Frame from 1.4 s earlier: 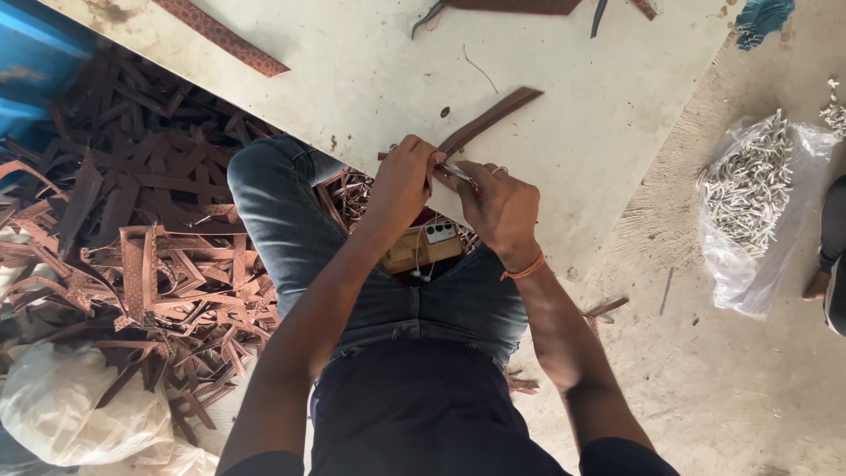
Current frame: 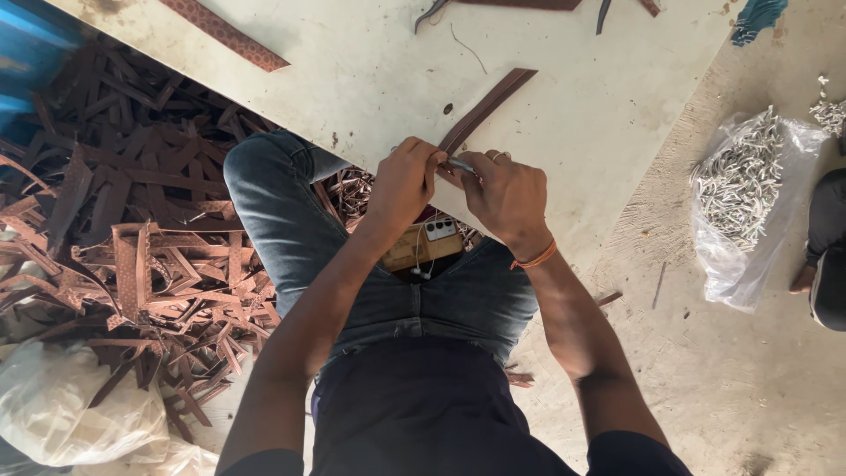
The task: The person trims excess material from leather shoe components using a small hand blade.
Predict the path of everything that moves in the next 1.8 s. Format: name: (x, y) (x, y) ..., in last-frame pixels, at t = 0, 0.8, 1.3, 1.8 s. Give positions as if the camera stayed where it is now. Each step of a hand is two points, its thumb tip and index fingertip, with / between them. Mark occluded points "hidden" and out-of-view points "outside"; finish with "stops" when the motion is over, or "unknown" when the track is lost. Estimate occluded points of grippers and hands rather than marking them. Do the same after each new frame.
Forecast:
brown V-shaped leather strap: (472, 120) (471, 120) (460, 117) (456, 113)
left hand: (438, 154)/(439, 157) (432, 151)/(432, 155) (425, 155)/(431, 150) (423, 155)/(418, 155)

